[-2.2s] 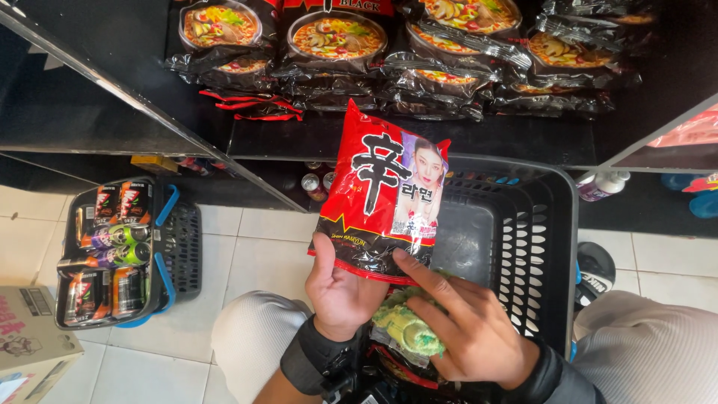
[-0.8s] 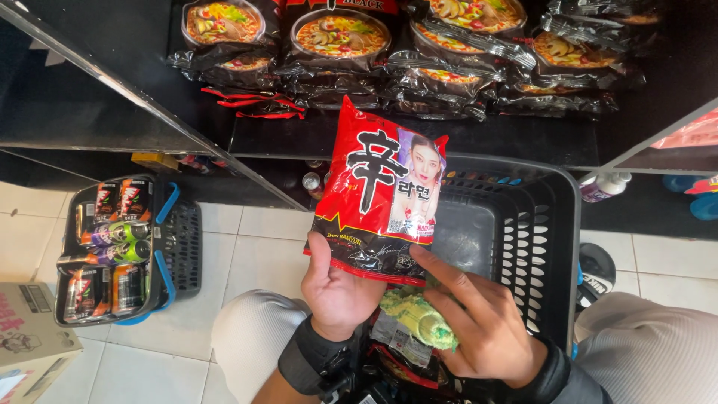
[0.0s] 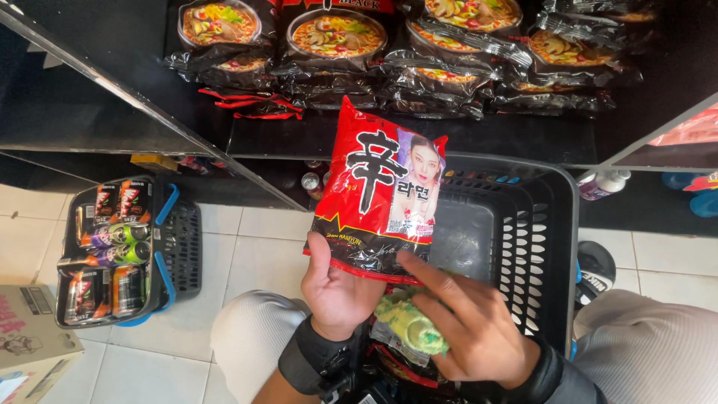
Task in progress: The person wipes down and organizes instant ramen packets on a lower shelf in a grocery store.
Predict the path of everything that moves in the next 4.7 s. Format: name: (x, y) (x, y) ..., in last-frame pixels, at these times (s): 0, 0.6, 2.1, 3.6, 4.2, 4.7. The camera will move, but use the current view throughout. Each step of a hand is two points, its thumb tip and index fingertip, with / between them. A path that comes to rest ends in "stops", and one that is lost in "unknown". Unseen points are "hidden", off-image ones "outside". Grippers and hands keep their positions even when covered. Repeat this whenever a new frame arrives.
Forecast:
red Shin Ramyun packet with woman's portrait: (379, 193) (387, 194) (391, 199) stops
green cleaning cloth: (413, 321) (436, 320) (446, 296) (445, 297) (479, 273) (399, 336)
left hand: (309, 232)/(360, 191) (316, 230)/(366, 194) (321, 227)/(372, 194) stops
right hand: (433, 335)/(423, 295) (454, 323)/(454, 269) (428, 294)/(432, 292) (433, 290)/(441, 283) (478, 251)/(486, 251) (375, 346)/(394, 328)

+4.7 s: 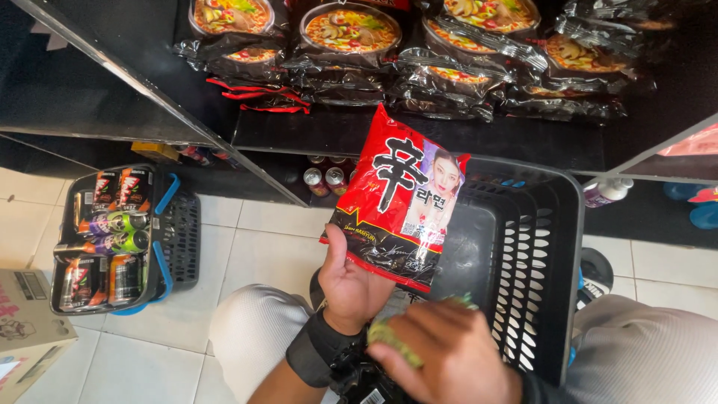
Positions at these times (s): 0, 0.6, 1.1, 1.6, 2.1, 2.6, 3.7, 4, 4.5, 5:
red Shin Ramyun packet with woman's portrait: (399, 200) (395, 194) (390, 193) (391, 194) (389, 193) (387, 193) (385, 190) (380, 187) (381, 187) (396, 196)
green cleaning cloth: (402, 337) (439, 311) (449, 301) (460, 299) (499, 276) (491, 293) (482, 269) (555, 212) (452, 302) (651, 223)
left hand: (329, 223)/(381, 191) (323, 221)/(374, 189) (319, 221)/(372, 188) (318, 222)/(373, 188) (318, 222)/(370, 188) (315, 221)/(368, 186) (312, 220)/(364, 183) (309, 220)/(358, 181) (308, 219)/(359, 182) (318, 221)/(374, 191)
right hand: (378, 346)/(397, 328) (427, 304)/(442, 295) (435, 294)/(447, 284) (442, 297)/(453, 292) (486, 270)/(496, 261) (472, 290)/(482, 281) (477, 250)/(492, 249) (544, 186)/(560, 194) (441, 294)/(461, 292) (598, 242)/(622, 196)

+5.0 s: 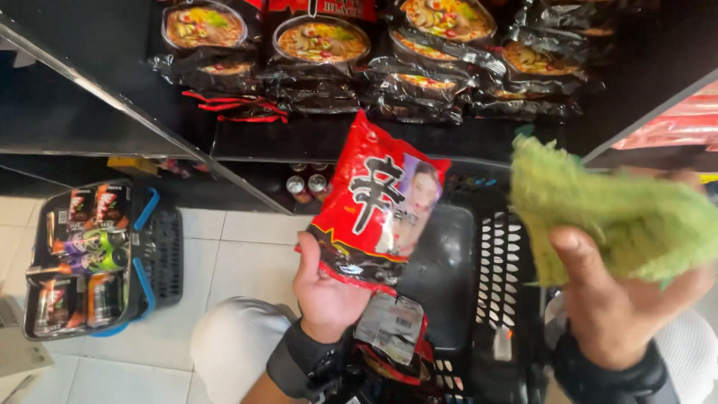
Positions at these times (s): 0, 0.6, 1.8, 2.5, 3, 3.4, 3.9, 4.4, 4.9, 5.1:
red Shin Ramyun packet with woman's portrait: (376, 204) (414, 210) (387, 253) (367, 286) (342, 254) (401, 246) (334, 148) outside (300, 39) (300, 39)
green cleaning cloth: (606, 219) (393, 272) (394, 309) (394, 258) (392, 271) (454, 223) (457, 220) (465, 232) (563, 185) (531, 211)
black and red Shin Black ramen packet: hidden hidden hidden hidden hidden hidden (375, 236) (375, 236) (375, 236) (384, 216)
left hand: (300, 233)/(355, 201) (343, 260)/(381, 238) (346, 241)/(391, 221) (349, 257)/(386, 243) (310, 258)/(368, 238) (311, 243)/(375, 222) (302, 208)/(306, 182) (263, 9)/(269, 10) (336, 134)/(331, 139) (417, 231)/(398, 215)
right hand: (561, 238)/(580, 194) (390, 305)/(376, 255) (412, 313)/(411, 287) (379, 318)/(359, 288) (386, 338)/(382, 297) (439, 267)/(432, 222) (442, 219)/(439, 206) (449, 231)/(445, 213) (570, 185)/(561, 154) (535, 200)/(523, 181)

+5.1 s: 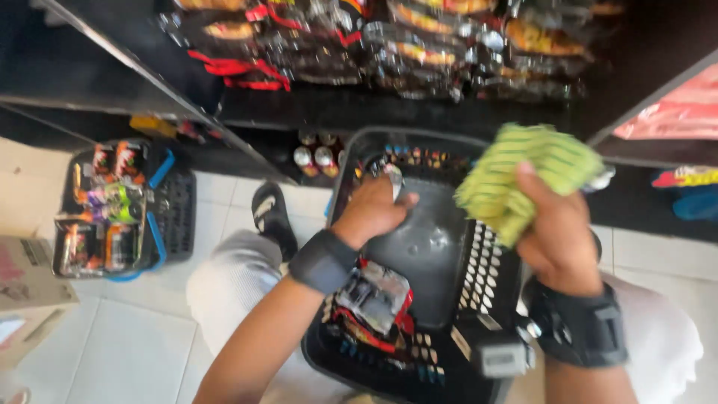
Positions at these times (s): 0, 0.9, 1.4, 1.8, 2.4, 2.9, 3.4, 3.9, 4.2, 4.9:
green cleaning cloth: (525, 177) (485, 182) (555, 152) (554, 151) (514, 160) (389, 203) (397, 186) (432, 154) (414, 205) (415, 202)
black and red Shin Black ramen packet: (384, 182) (419, 180) (440, 165) (454, 173) (414, 176) (408, 164) (413, 165) (396, 208) (409, 184) (399, 239)
left hand: (415, 199)/(399, 183) (362, 168)/(365, 202) (375, 176)/(393, 174) (390, 196)/(388, 193) (359, 197)/(389, 174) (356, 200)/(387, 184) (372, 199)/(405, 177) (371, 194)/(416, 197) (383, 222)/(411, 198) (410, 251)/(417, 254)
right hand: (528, 165)/(521, 148) (444, 202)/(460, 179) (503, 152)/(518, 160) (512, 149)/(519, 150) (481, 160)/(485, 153) (348, 255)/(367, 197) (372, 225)/(390, 174) (406, 195)/(448, 132) (380, 257)/(397, 215) (394, 235)/(416, 194)

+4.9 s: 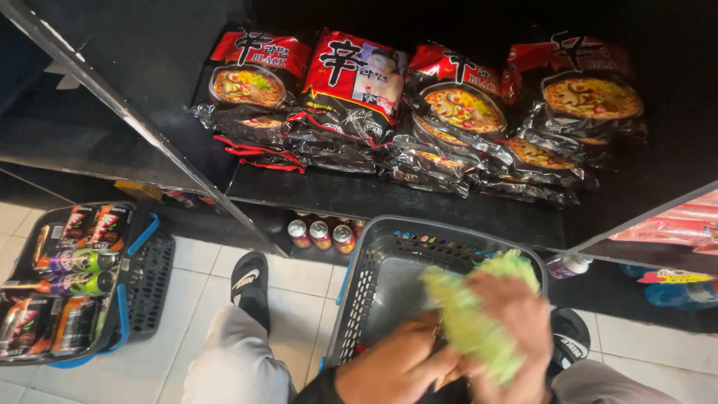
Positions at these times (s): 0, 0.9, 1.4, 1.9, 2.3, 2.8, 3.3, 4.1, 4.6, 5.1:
green cleaning cloth: (477, 314) (473, 334) (607, 291) (494, 274) (499, 260) (506, 255) (504, 289) (510, 287) (485, 337) (386, 335)
black and red Shin Black ramen packet: (443, 342) (444, 363) (450, 304) (425, 311) (446, 317) (452, 320) (428, 291) (428, 260) (396, 279) (412, 274)
left hand: (459, 359)/(458, 358) (449, 402)/(466, 311) (451, 342)/(451, 293) (436, 342)/(439, 309) (446, 348)/(451, 313) (445, 351)/(452, 306) (430, 311)/(425, 263) (391, 272)/(398, 251) (336, 246)/(390, 229) (338, 259)/(385, 243)
right hand: (461, 351)/(472, 302) (466, 340)/(470, 317) (584, 310)/(603, 270) (469, 312)/(487, 262) (481, 289)/(486, 250) (493, 271)/(511, 232) (493, 296)/(473, 278) (472, 299)/(491, 264) (474, 356)/(491, 328) (401, 388)/(381, 357)

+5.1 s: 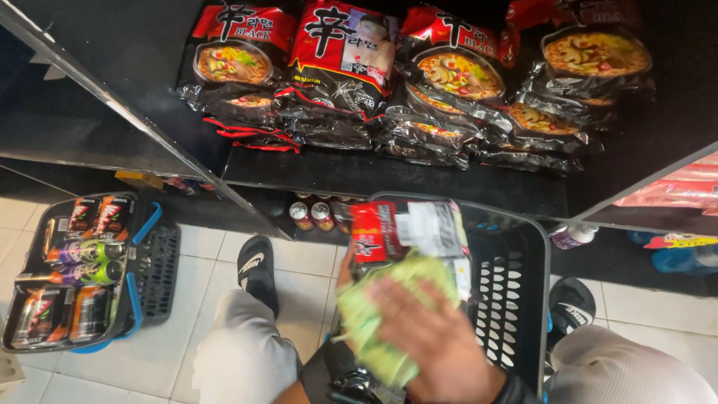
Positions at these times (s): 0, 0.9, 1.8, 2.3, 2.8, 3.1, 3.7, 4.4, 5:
green cleaning cloth: (387, 314) (438, 287) (423, 301) (466, 257) (485, 265) (511, 264) (497, 320) (431, 292) (481, 282)
black and red Shin Black ramen packet: (409, 252) (402, 253) (436, 270) (403, 287) (407, 279) (419, 246) (461, 257) (445, 247) (407, 258)
left hand: (335, 242)/(380, 223) (366, 258)/(402, 245) (396, 279)/(424, 261) (399, 272)/(412, 251) (357, 258)/(384, 244) (348, 231)/(374, 215) (418, 269)/(445, 268) (390, 260)/(431, 251) (358, 247)/(389, 226)
right hand: (404, 364)/(383, 335) (428, 323)/(430, 283) (430, 331)/(426, 291) (462, 293)/(478, 229) (473, 254)/(463, 227) (466, 277)/(467, 256) (486, 326)/(484, 303) (424, 317)/(442, 264) (492, 253)/(462, 244)

